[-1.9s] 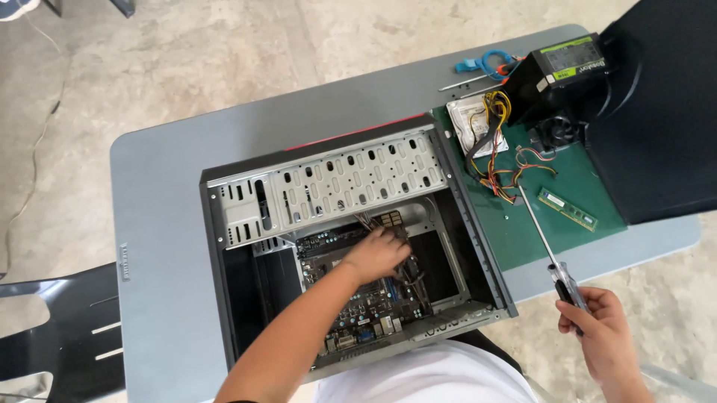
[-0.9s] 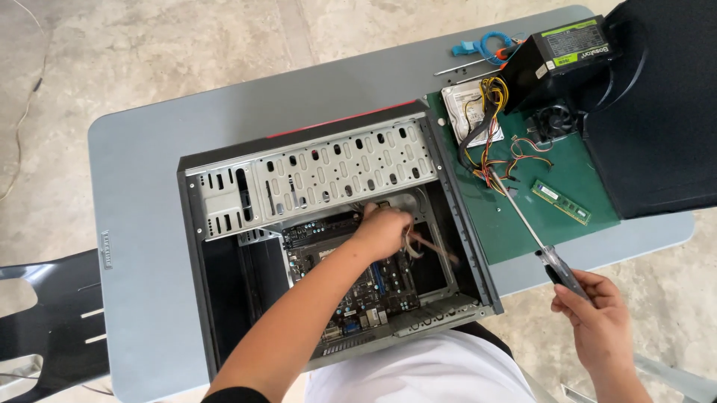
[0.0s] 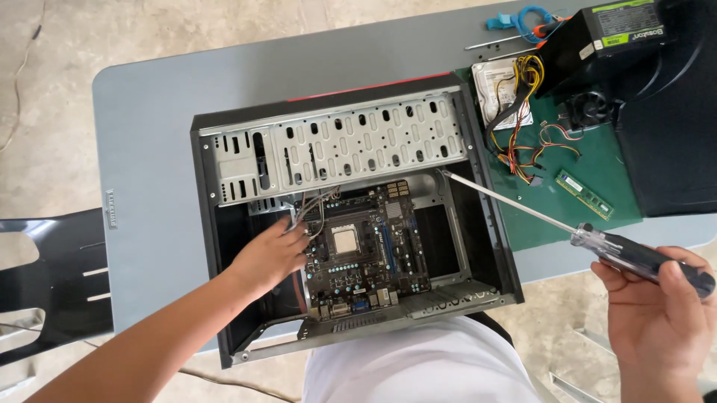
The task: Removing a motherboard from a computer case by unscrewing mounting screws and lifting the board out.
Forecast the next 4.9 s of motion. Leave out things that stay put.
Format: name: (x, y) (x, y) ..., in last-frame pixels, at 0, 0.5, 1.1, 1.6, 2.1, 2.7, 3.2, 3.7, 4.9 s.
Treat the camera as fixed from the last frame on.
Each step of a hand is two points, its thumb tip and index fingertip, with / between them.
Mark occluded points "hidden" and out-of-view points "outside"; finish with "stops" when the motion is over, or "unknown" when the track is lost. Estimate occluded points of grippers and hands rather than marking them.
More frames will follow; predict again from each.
screwdriver with clear and black handle: (589, 238) (530, 285) (496, 295) (498, 294) (495, 293) (466, 300) (471, 286) (472, 269) (469, 276)
bundle of thin multicolored case wires: (309, 213) (305, 219) (306, 248) stops
left hand: (264, 268)/(299, 259) (300, 271)/(324, 244) (374, 259)/(381, 196) (372, 255)/(381, 198) (371, 255)/(381, 199) (370, 253)/(379, 199) (461, 296)/(474, 286) (472, 281)/(472, 268) (468, 291)/(477, 275)
right hand: (668, 268)/(662, 255) (583, 292)/(600, 276) (527, 297)/(542, 286) (530, 297)/(544, 286) (528, 296)/(544, 284) (491, 322)/(483, 332) (478, 310)/(489, 287) (487, 276)/(502, 255) (482, 287)/(498, 264)

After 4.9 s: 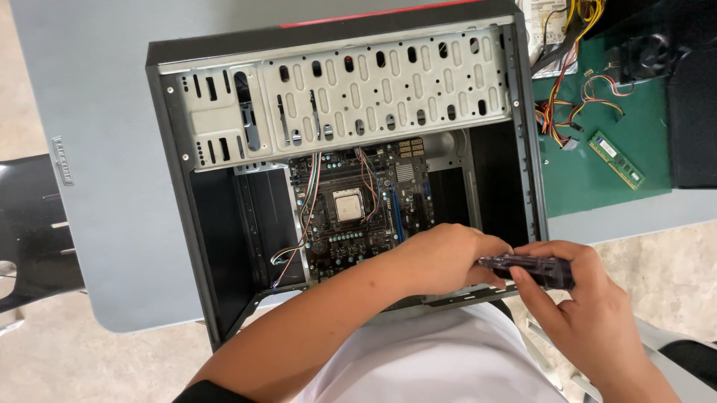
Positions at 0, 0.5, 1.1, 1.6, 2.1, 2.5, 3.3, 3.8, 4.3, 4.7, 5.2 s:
screwdriver with clear and black handle: (503, 265) (497, 286) (506, 296) (508, 282) (502, 292) (492, 285) (492, 280) (500, 290) (487, 291) (482, 284) (491, 281)
left hand: (503, 283)/(510, 262) (497, 305)/(535, 279) (496, 307)/(507, 282) (496, 297)/(512, 283) (493, 307)/(491, 283) (481, 301)/(505, 289) (488, 306)/(505, 280) (485, 302)/(485, 279) (479, 307)/(499, 291) (490, 320)/(497, 299) (495, 316)/(501, 278)
right hand: (519, 280)/(541, 254) (519, 312)/(507, 303) (513, 317)/(519, 313) (510, 306)/(538, 275) (502, 321)/(500, 275) (509, 313)/(506, 312) (535, 307)/(514, 315) (508, 318)/(502, 278) (546, 321)/(533, 336) (483, 300)/(503, 303) (499, 290)/(546, 307)

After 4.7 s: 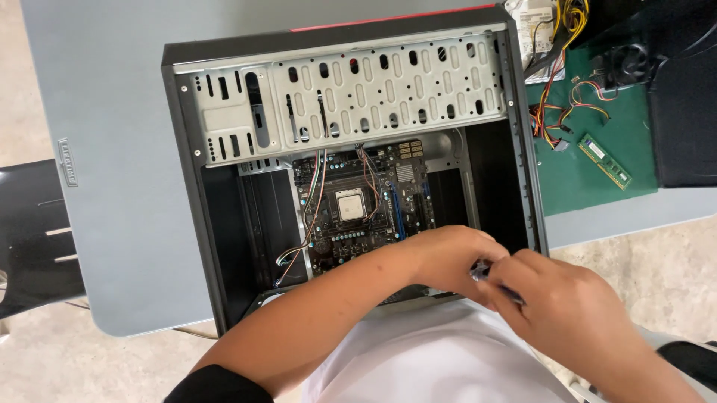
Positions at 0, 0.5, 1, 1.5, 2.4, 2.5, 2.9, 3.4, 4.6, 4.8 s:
screwdriver with clear and black handle: (485, 272) (493, 270) (492, 273) (502, 276) (493, 278) (489, 276) (494, 271) (495, 266) (488, 224) (477, 230)
left hand: (495, 307)/(501, 287) (499, 303)/(504, 266) (496, 302)/(513, 275) (505, 311)/(523, 268) (500, 303)/(508, 291) (484, 293)/(504, 291) (501, 301)/(481, 275) (491, 289)/(489, 272) (474, 241)/(482, 222) (473, 250)/(469, 223)
right hand: (487, 287)/(506, 290) (502, 277)/(548, 293) (508, 296)/(527, 283) (531, 259)/(555, 282) (513, 277)/(541, 290) (505, 288)/(509, 273) (507, 299)/(496, 257) (539, 282)/(513, 301) (484, 224)/(486, 195) (486, 228)/(497, 222)

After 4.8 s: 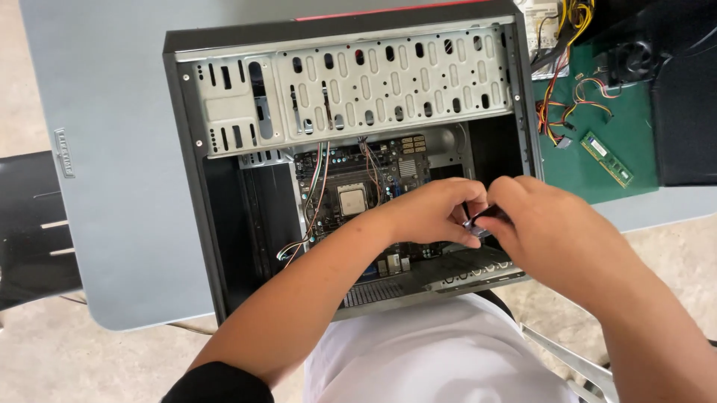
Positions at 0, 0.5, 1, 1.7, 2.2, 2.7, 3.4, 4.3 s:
screwdriver with clear and black handle: (479, 224) (479, 237) (490, 242) (484, 251) (481, 249) (481, 251) (482, 249) (481, 255)
left hand: (475, 244)/(472, 218) (472, 266)/(469, 235) (489, 281)/(476, 264) (488, 283)/(478, 264) (485, 281)/(491, 253) (486, 281)/(491, 251) (486, 279)/(488, 252) (477, 288)/(479, 264)
right hand: (489, 222)/(500, 217) (490, 252)/(462, 231) (479, 251)/(491, 226) (489, 248)/(498, 237) (488, 244)/(499, 234) (490, 246)/(501, 234) (492, 243)/(503, 233) (484, 262)/(496, 246)

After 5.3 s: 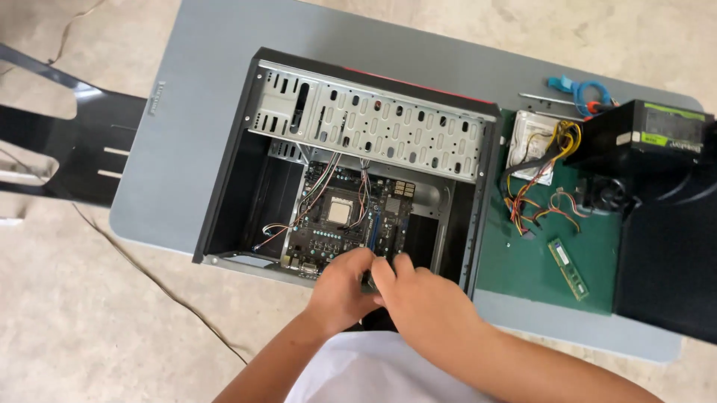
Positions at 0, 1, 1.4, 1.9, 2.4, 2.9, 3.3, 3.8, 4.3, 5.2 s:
screwdriver with clear and black handle: (369, 280) hidden hidden hidden (372, 258) (378, 259) (383, 260) (383, 246) stops
left hand: (383, 296)/(365, 280) (374, 280)/(392, 271) (396, 280)/(398, 248) (387, 277)/(387, 278) (387, 273)/(385, 250) (376, 272)/(386, 262) (380, 273)/(390, 266) (390, 274)/(391, 253) (391, 273)/(392, 249) (381, 267)/(390, 262)
right hand: (382, 304)/(388, 269) (411, 277)/(392, 280) (401, 274)/(395, 276) (395, 275)/(388, 284) (378, 271)/(381, 248) (390, 265)/(385, 271) (376, 279)/(377, 255) (383, 259)/(385, 236) (389, 261)/(383, 247) (393, 259)/(379, 239)

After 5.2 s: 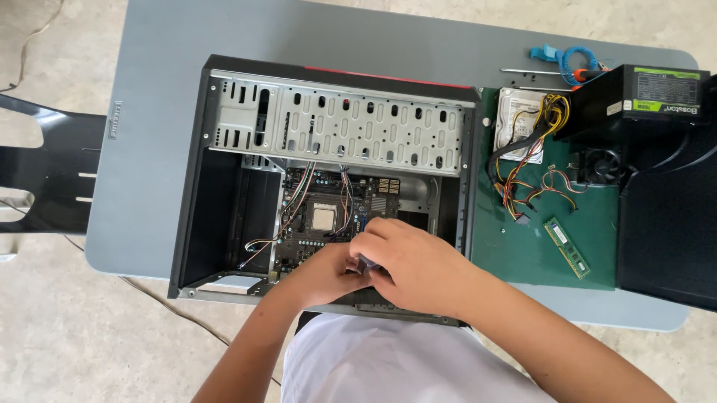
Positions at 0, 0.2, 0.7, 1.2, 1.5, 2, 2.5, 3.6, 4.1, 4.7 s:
screwdriver with clear and black handle: (364, 263) (364, 259) (400, 241) (420, 238) (417, 241) (267, 238) (264, 235) (258, 239) (242, 259) (254, 250)
left hand: (366, 279)/(375, 272) (370, 275)/(376, 267) (336, 209)/(370, 215) (348, 211)/(352, 247) (308, 210)/(307, 247) (266, 259)/(280, 237) (259, 249)/(274, 242) (256, 251)/(269, 241) (243, 271)/(251, 262) (249, 265)/(269, 241)
right hand: (374, 274)/(357, 254) (375, 270)/(357, 250) (414, 244)/(406, 210) (476, 263)/(483, 226) (475, 269)/(493, 224) (267, 238)/(275, 208) (240, 228)/(252, 212) (237, 239)/(245, 222) (235, 285)/(227, 262) (257, 257)/(266, 247)

